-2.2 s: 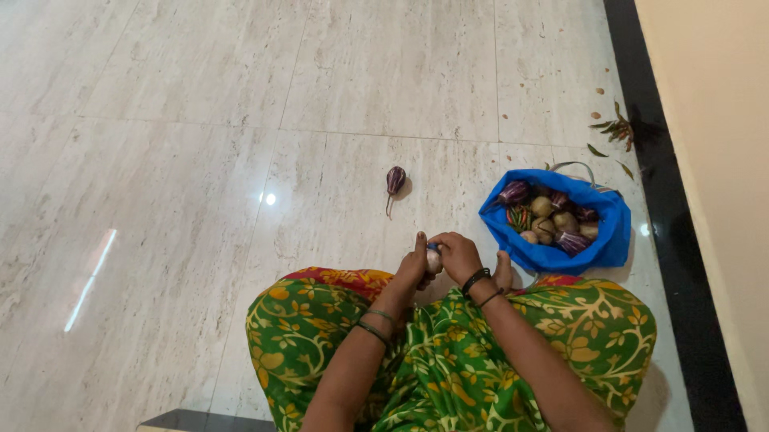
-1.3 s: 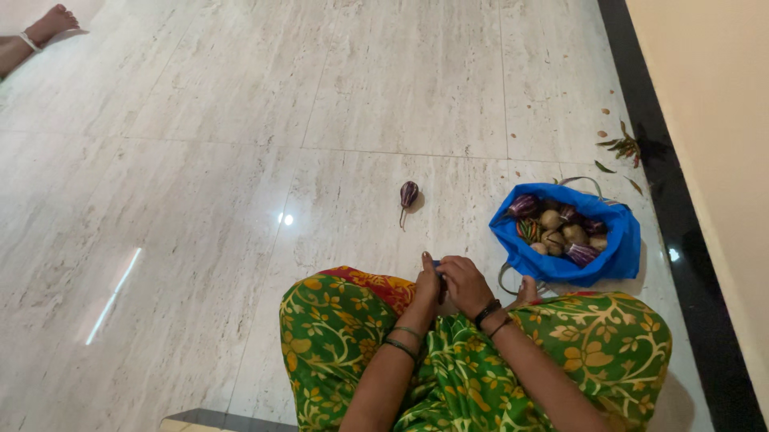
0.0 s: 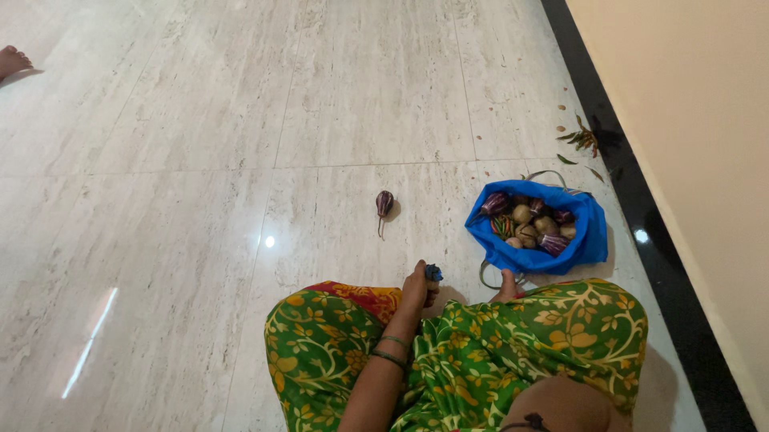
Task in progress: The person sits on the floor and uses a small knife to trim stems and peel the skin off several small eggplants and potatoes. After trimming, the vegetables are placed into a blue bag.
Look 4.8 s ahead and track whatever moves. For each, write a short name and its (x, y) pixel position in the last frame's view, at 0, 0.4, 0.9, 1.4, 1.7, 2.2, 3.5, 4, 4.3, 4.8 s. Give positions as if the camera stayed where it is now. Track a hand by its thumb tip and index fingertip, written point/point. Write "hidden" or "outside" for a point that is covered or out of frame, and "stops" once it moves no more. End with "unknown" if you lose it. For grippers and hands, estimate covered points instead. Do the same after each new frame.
small pale round vegetable: hidden hidden hidden (436, 271) (425, 266) (422, 257) (436, 259) (426, 270) (432, 271) (429, 276)
small blue peeling tool: (433, 272) (433, 271) (426, 277) (439, 263) (431, 267) (432, 261) (449, 257) (435, 266) (436, 263) (430, 270)
left hand: (420, 260)/(430, 285) (420, 258)/(432, 283) (420, 260)/(439, 274) (437, 269)/(444, 265) (427, 264)/(432, 262) (427, 265)/(420, 252) (426, 258)/(432, 251) (405, 257)/(432, 277) (420, 256)/(430, 280) (414, 258)/(430, 279)
right hand: (421, 334)/(407, 318) (411, 342)/(393, 320) (433, 283)/(425, 265) (447, 268)/(437, 256) (442, 274)/(432, 260) (441, 269)/(436, 256) (452, 263)/(446, 253) (443, 270)/(435, 260) stops

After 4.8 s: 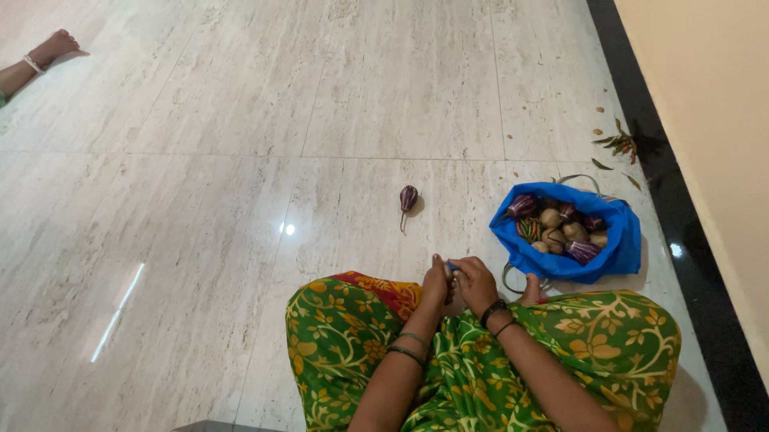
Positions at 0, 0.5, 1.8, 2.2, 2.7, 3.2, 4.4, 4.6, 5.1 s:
small pale round vegetable: (449, 272) (454, 268) (444, 259) (446, 263) (452, 269) (448, 267) (460, 264) (448, 254) (465, 216)
small blue peeling tool: (452, 266) (459, 260) (457, 260) (457, 259) (456, 260) (454, 262) (468, 257) (460, 254) (477, 209)
left hand: (436, 254)/(450, 276) (438, 254)/(457, 273) (426, 247)/(449, 261) (430, 247)/(449, 266) (434, 248)/(449, 272) (444, 251)/(447, 265) (464, 265)/(457, 255) (455, 254)/(445, 248) (464, 223)/(463, 208)
right hand: (461, 271)/(453, 261) (466, 265)/(458, 255) (464, 263)/(456, 255) (465, 263)/(456, 253) (465, 263)/(455, 254) (464, 266)/(455, 256) (474, 260)/(464, 248) (472, 257)/(462, 245) (483, 212)/(477, 204)

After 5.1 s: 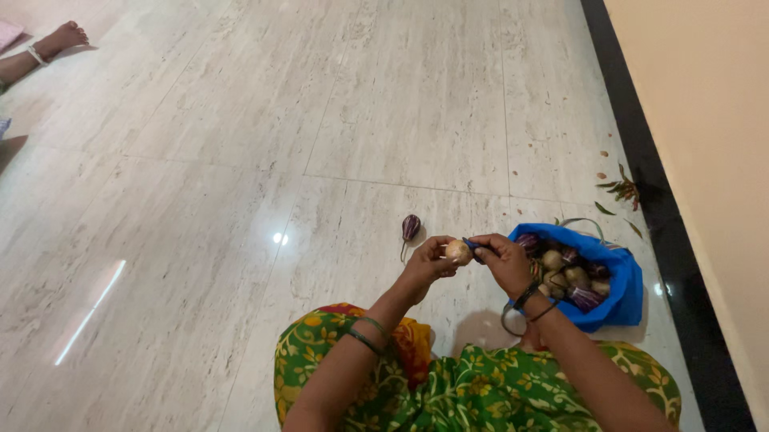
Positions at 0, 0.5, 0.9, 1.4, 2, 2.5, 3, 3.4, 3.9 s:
small pale round vegetable: (458, 252) (451, 242) (446, 250) (441, 265) (437, 267) (425, 254) (431, 255) (439, 257) (438, 250)
small blue peeling tool: (471, 246) (461, 232) (453, 237) (446, 249) (438, 253) (434, 254) (441, 252) (446, 251) (453, 250)
left hand: (456, 260)/(456, 243) (438, 234)/(450, 229) (429, 232)/(449, 242) (419, 236)/(444, 265) (415, 235)/(443, 265) (401, 233)/(430, 256) (413, 235)/(433, 258) (431, 244)/(438, 249) (441, 249)/(441, 244)
right hand: (477, 250)/(471, 241) (467, 237)/(462, 227) (460, 242)/(454, 233) (455, 250)/(444, 243) (453, 253)/(441, 247) (442, 260)/(438, 250) (449, 256)/(443, 247) (453, 255)/(449, 247) (453, 256)/(452, 246)

